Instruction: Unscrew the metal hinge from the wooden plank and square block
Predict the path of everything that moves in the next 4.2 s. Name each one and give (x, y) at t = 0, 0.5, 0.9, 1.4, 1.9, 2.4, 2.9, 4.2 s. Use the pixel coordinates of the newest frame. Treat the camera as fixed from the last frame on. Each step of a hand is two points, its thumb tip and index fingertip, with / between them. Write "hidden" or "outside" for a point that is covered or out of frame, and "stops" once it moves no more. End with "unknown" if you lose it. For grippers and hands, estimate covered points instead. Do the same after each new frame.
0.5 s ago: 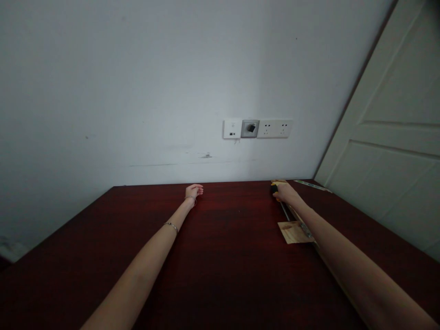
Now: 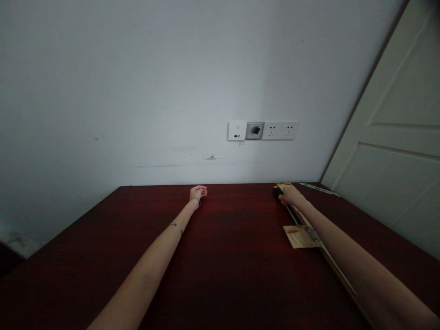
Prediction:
wooden plank with hinged square block: (316, 235) (316, 235) (316, 235) (316, 235) (316, 235) (316, 235) (316, 235) (335, 240)
right hand: (278, 196)/(279, 192) (277, 191)/(280, 187) (244, 201)/(246, 196) (231, 214)/(233, 206) unknown

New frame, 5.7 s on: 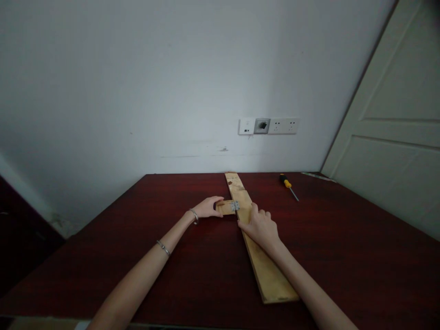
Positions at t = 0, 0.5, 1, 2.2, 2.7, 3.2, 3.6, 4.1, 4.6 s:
yellow and black screwdriver: (287, 184) (287, 184) (287, 184) hidden (270, 161) (252, 167) (251, 169) (246, 172) (243, 173)
left hand: (224, 218)/(225, 199) (230, 216)/(232, 198) (230, 218)/(234, 198) (210, 184)/(212, 186) (210, 185)/(213, 186) (211, 185)/(214, 188) (225, 194)/(226, 187) (235, 219)/(236, 197) (235, 219)/(236, 202)

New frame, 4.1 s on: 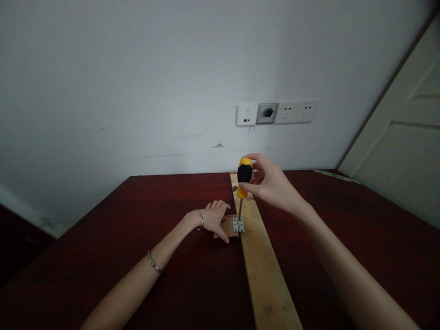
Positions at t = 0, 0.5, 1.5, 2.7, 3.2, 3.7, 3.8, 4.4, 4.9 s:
right hand: (245, 185)/(243, 162) (240, 186)/(239, 163) (241, 187)/(238, 164) (234, 185)/(239, 163) (237, 184)/(240, 162) (237, 181)/(242, 165) (237, 180)/(242, 166) (236, 183)/(237, 166) (237, 185)/(240, 164)

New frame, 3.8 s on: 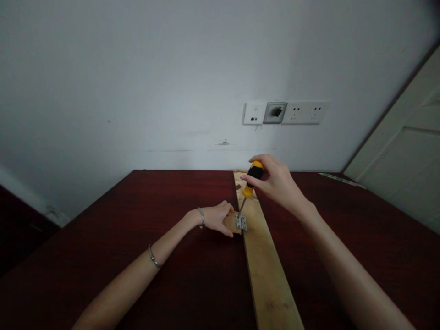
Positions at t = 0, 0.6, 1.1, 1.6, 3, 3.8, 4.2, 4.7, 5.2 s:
right hand: (244, 177)/(249, 164) (243, 180)/(245, 164) (243, 182)/(247, 161) (242, 182)/(247, 161) (238, 184)/(242, 162) (244, 182)/(242, 159) (243, 183)/(247, 162) (248, 186)/(245, 165) (245, 182)/(248, 158)

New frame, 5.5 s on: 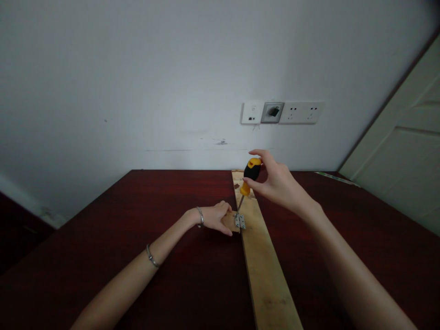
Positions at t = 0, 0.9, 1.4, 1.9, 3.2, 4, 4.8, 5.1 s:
yellow and black screwdriver: hidden (260, 180) (265, 180) (271, 182) (265, 202) (256, 210) (259, 218) (259, 218)
left hand: (232, 238)/(231, 215) (229, 242)/(231, 214) (236, 218)/(237, 218) (235, 219)/(238, 219) (234, 218)/(234, 218) (235, 218)/(235, 218) (228, 244)/(231, 214) (229, 244)/(228, 217)
right hand: (247, 179)/(249, 155) (262, 166)/(269, 140) (265, 164)/(271, 140) (267, 164)/(273, 140) (249, 186)/(248, 181) (242, 199)/(243, 188) (244, 192)/(248, 184) (241, 207)/(239, 207)

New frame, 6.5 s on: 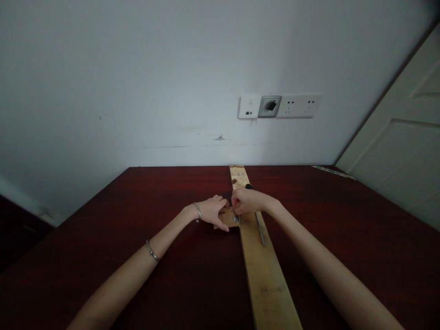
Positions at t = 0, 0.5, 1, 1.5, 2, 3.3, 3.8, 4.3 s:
left hand: (228, 233)/(226, 211) (227, 233)/(227, 211) (228, 232)/(227, 210) (228, 234)/(227, 212) (233, 213)/(235, 196) (189, 195)/(187, 198) (191, 195)/(188, 198) (195, 194)/(187, 195)
right hand: (238, 212)/(236, 210) (238, 212)/(236, 210) (239, 211)/(236, 209) (246, 195)/(244, 195) (245, 188)/(242, 189) (258, 176)/(255, 177) (263, 173)/(260, 175) (250, 186)/(252, 182)

